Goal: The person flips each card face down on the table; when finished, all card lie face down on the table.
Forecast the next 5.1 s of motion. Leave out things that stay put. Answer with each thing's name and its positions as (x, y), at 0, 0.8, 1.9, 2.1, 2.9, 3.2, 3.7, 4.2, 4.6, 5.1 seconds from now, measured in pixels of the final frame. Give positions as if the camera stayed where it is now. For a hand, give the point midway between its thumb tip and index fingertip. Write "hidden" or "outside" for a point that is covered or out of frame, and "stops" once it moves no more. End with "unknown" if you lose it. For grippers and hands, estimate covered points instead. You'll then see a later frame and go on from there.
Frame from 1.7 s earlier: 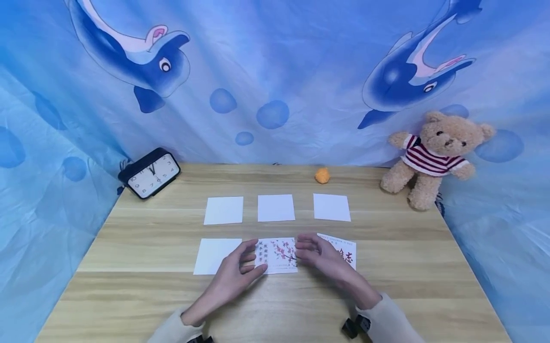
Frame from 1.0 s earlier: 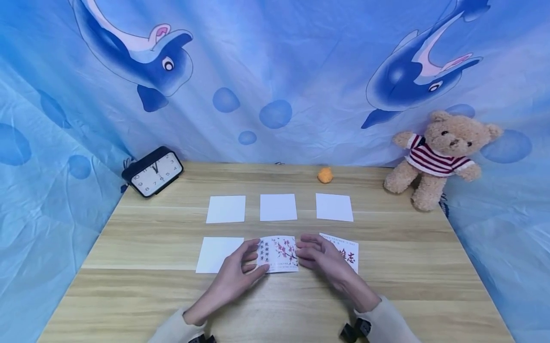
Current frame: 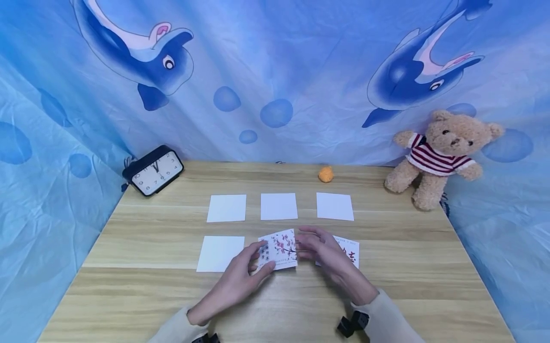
left hand: (266, 255) (271, 252) (257, 250) (256, 251) (255, 250) (255, 251) (256, 249) (256, 247) (272, 247) (292, 252)
right hand: (294, 235) (275, 241) (283, 242) (287, 240) (293, 239) (292, 239) (293, 237) (298, 234) (315, 233) (340, 241)

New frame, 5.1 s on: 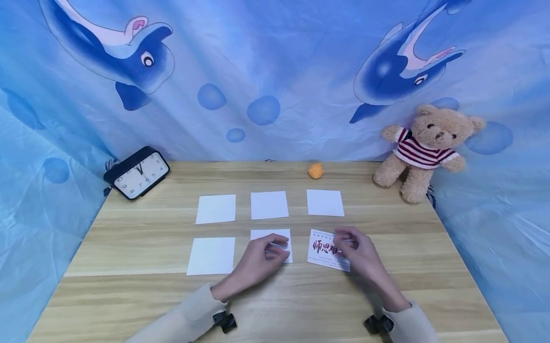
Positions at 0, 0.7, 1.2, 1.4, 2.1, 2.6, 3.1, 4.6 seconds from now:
left hand: (284, 250) (312, 252) (314, 252) (313, 251) (316, 252) (322, 254) (328, 254) (308, 241)
right hand: (331, 237) (351, 246) (349, 250) (350, 250) (353, 248) (355, 241) (341, 243) (341, 244)

